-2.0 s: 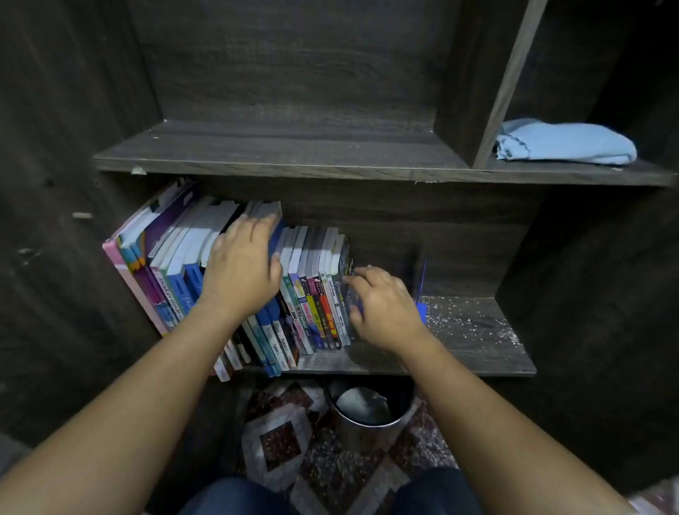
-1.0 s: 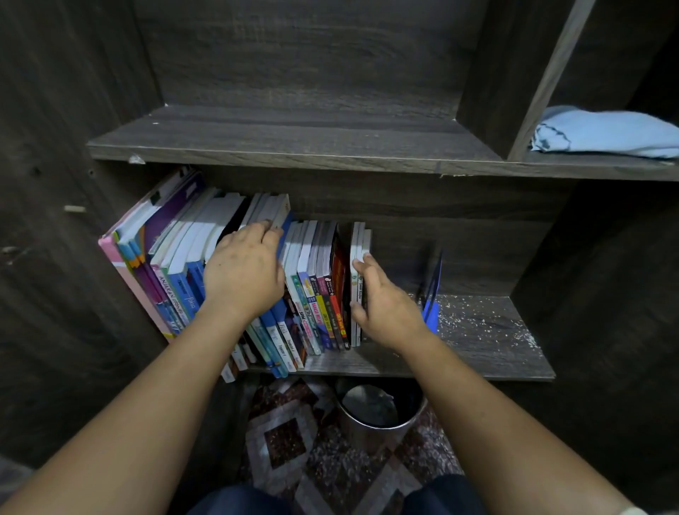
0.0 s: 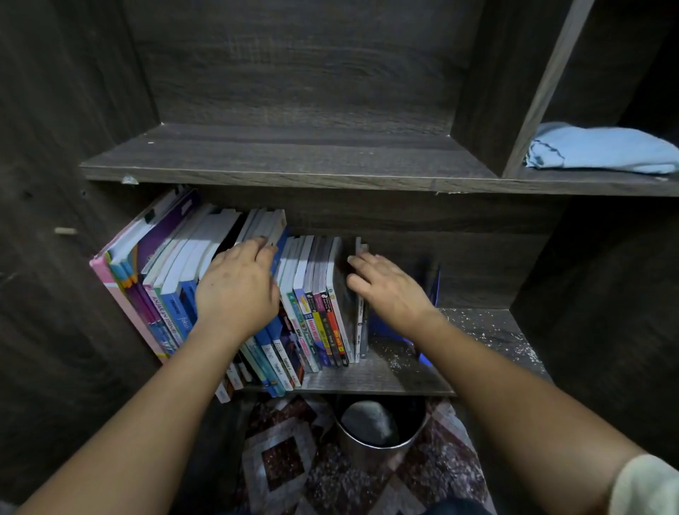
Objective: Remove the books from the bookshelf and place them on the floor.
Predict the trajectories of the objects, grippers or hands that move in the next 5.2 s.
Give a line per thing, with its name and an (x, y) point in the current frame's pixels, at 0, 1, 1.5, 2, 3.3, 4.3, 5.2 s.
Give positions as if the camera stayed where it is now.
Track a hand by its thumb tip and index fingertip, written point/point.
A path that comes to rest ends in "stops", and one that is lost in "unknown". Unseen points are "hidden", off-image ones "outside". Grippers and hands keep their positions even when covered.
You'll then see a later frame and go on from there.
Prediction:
thin books with white and green cartoon cover: (361, 299) (432, 310) (581, 449) outside outside outside outside
left hand: (273, 277)/(269, 243) (375, 330)/(386, 296) (523, 423)/(523, 406) outside outside (577, 470)/(566, 427) (304, 324)/(284, 266)
right hand: (378, 302)/(358, 284) (472, 305)/(479, 285) (580, 444)/(593, 421) outside outside (640, 504)/(629, 494) (360, 325)/(351, 290)

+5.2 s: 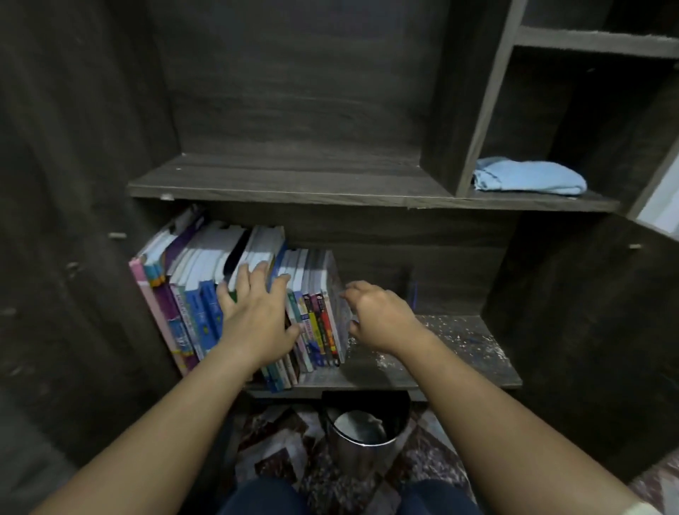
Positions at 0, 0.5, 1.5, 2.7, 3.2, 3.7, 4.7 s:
books with red and black cover: (332, 310) (330, 311) (353, 305) outside outside outside outside
left hand: (303, 318)/(286, 270) (295, 322)/(276, 265) (356, 346)/(327, 290) outside outside outside (564, 482)/(561, 459)
right hand: (350, 319)/(342, 291) (343, 307)/(315, 273) (390, 271)/(382, 269) outside outside outside (615, 511)/(600, 484)

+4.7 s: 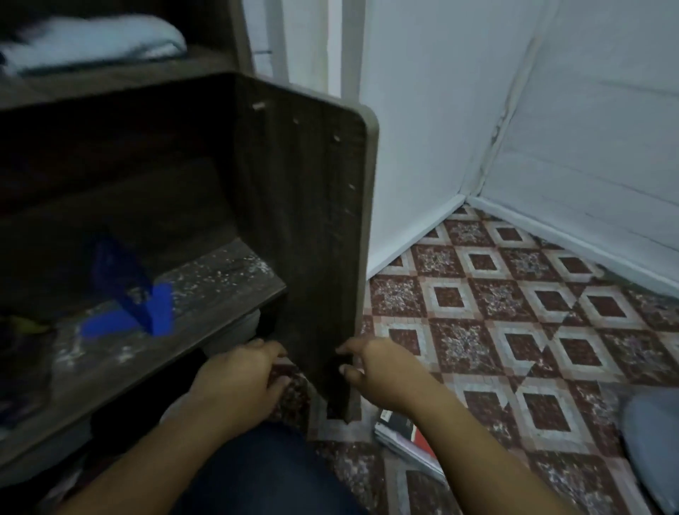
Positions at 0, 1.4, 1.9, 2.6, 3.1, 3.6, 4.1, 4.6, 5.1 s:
books with yellow and black cover: (21, 366) (21, 366) (16, 342) (20, 288) (137, 322) (362, 377) (409, 376) (423, 417) (423, 420)
left hand: (294, 371)/(294, 348) outside outside outside (8, 352)/(28, 333) (338, 380)/(342, 375) (406, 357)/(410, 340) (404, 355)/(408, 339) (403, 368)/(409, 350)
right hand: (342, 362)/(335, 343) outside outside outside (106, 344)/(101, 308) (378, 394)/(378, 385) (451, 383)/(429, 367) (428, 453)/(417, 413) (412, 384)/(409, 370)

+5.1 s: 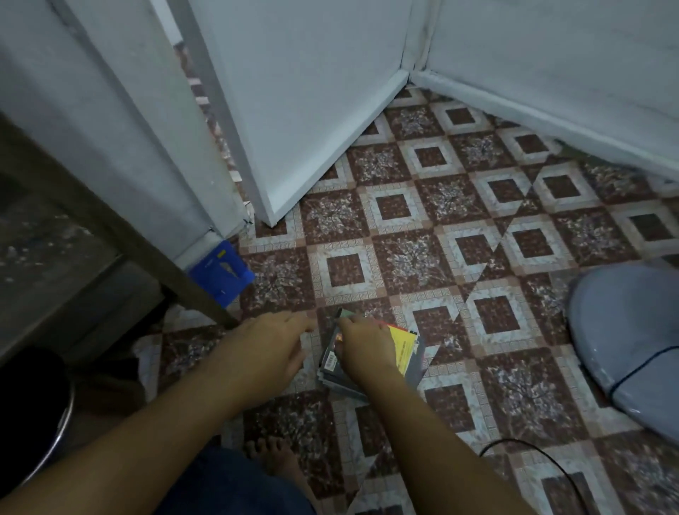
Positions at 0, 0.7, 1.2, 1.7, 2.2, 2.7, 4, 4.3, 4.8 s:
blue bookend: outside outside outside outside (97, 330) (176, 361) (197, 347) (196, 355) (196, 355)
left hand: (312, 340)/(321, 309) outside unknown
right hand: (342, 336)/(339, 318) outside outside outside outside/(3, 306) (145, 368)/(146, 351) (171, 352)/(172, 344) (92, 358)/(104, 346) outside

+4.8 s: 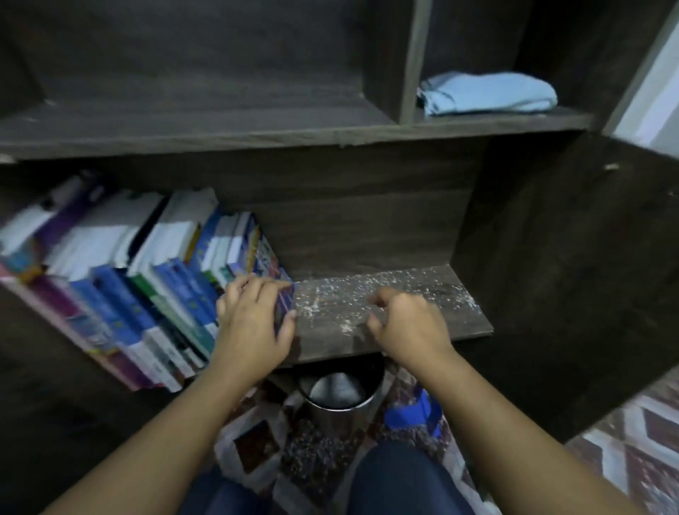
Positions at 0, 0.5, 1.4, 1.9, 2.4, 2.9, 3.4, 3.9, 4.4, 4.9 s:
books with green and blue covers: (255, 255) (255, 255) (255, 270) (289, 289) (359, 294) (525, 441) outside outside outside outside
left hand: (290, 314)/(282, 291) (195, 279)/(180, 240) (192, 283)/(174, 238) (215, 291)/(177, 241) (320, 311)/(328, 271) (485, 421)/(482, 414) (592, 513)/(603, 514) (589, 504)/(592, 482) (585, 496)/(590, 474) (461, 404)/(461, 379)
right hand: (371, 309)/(369, 294) (252, 295)/(239, 254) (277, 283)/(231, 247) (320, 254)/(324, 250) (426, 300)/(417, 279) (540, 452)/(535, 429) outside outside outside (526, 423)/(518, 407)

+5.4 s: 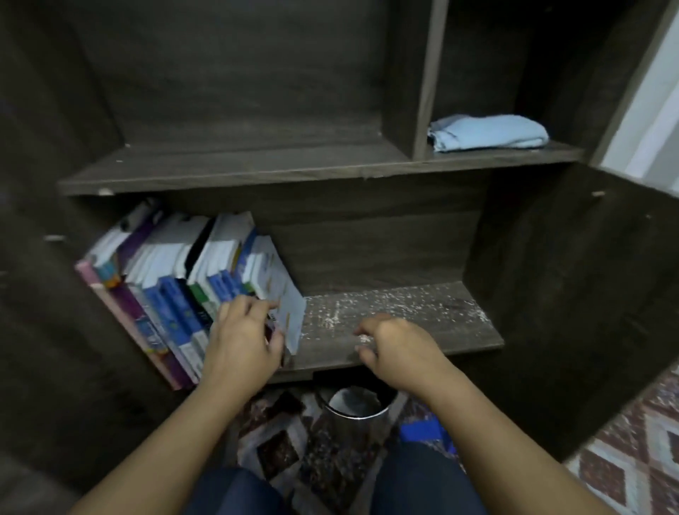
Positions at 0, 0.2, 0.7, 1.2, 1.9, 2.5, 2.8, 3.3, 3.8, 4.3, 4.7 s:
books with pale illustrated covers: (278, 292) (278, 292) (278, 292) (282, 296) (283, 296) (305, 251) (364, 299) (500, 411) outside outside outside
left hand: (277, 333)/(270, 307) (239, 322)/(229, 294) (227, 319)/(214, 260) (233, 329)/(211, 261) (237, 326)/(210, 259) (295, 300)/(269, 261) (330, 316)/(339, 296) (496, 406)/(496, 404) outside outside/(625, 495) (615, 513)/(618, 496)
right hand: (358, 342)/(352, 326) (319, 318)/(313, 303) (274, 307)/(247, 262) (282, 286)/(257, 262) (282, 295)/(269, 283) (320, 225)/(319, 212) (405, 307)/(398, 279) (561, 437)/(538, 419) outside outside outside

